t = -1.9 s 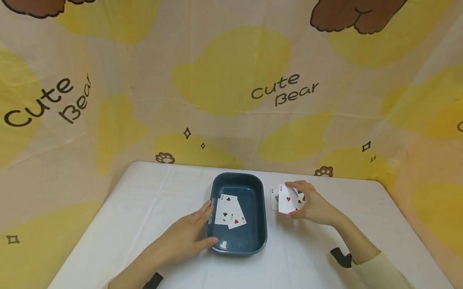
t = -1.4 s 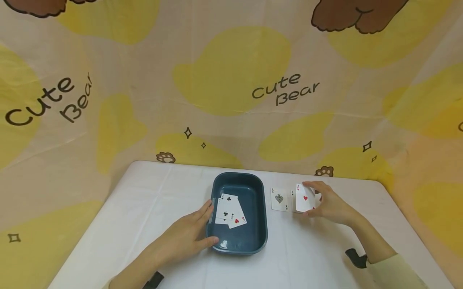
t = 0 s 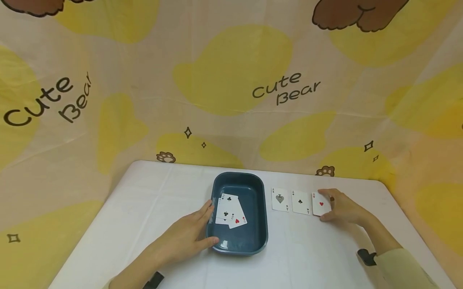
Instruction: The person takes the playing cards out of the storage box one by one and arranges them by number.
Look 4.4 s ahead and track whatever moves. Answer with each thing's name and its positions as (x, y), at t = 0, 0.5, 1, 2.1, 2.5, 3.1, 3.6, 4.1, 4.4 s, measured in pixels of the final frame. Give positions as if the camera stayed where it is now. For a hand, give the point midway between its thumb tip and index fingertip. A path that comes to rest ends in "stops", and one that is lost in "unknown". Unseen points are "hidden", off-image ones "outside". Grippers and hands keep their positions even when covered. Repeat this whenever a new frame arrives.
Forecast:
right hand: (317, 206) (316, 207) (316, 208) (297, 190) (286, 189) (265, 188) (250, 190) (233, 193) (226, 198)

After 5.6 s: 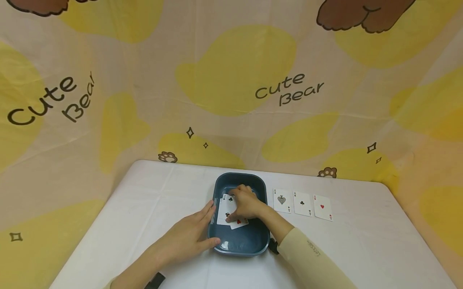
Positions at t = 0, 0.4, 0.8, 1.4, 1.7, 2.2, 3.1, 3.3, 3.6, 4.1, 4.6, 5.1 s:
two of clubs card: (229, 207) (229, 205) (228, 205) (228, 205) (227, 203) (230, 202) (246, 199) (253, 199) (264, 200) (277, 204) (283, 208) (289, 217)
right hand: (225, 208) (224, 206) (223, 206) (222, 206) (221, 203) (224, 202) (241, 201) (248, 200) (258, 201) (271, 207) (278, 211) (283, 219)

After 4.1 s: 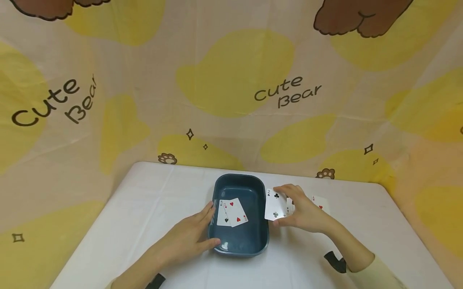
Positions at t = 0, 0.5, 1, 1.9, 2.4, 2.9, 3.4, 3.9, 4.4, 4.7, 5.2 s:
two of clubs card: (276, 204) (283, 208) (288, 217) (284, 228) stops
right hand: (270, 207) (277, 211) (282, 219) (278, 231) (277, 231) (277, 230) (279, 225) (280, 209) (270, 204) (263, 204) (247, 207)

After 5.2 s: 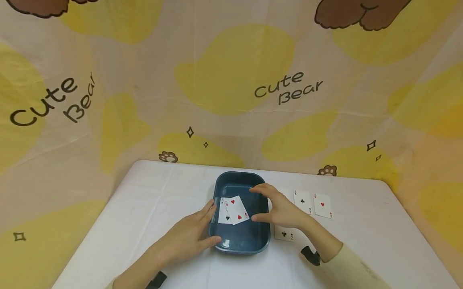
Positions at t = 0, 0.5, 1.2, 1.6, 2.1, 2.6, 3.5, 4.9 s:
right hand: (248, 205) (234, 204) (227, 208) (229, 209) (229, 211) (229, 210) (229, 211) (235, 207)

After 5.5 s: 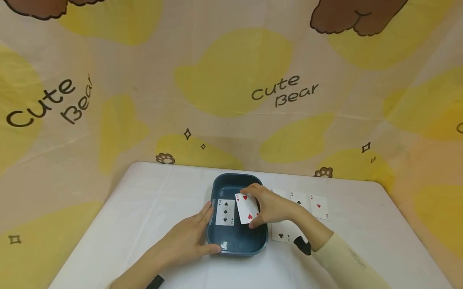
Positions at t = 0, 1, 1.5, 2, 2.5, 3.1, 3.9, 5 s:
two of hearts card: (247, 207) (272, 210) (285, 217) (300, 221) (305, 224) (303, 229) stops
right hand: (241, 209) (266, 212) (281, 219) (294, 222) (300, 225) (297, 231) (297, 231) (288, 211)

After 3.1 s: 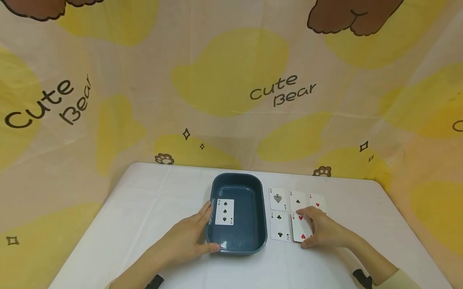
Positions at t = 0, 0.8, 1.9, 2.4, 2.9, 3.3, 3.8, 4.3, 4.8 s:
right hand: (296, 230) (296, 230) (287, 210) (270, 203) (255, 197) (243, 195) (232, 198) (223, 201) (221, 209)

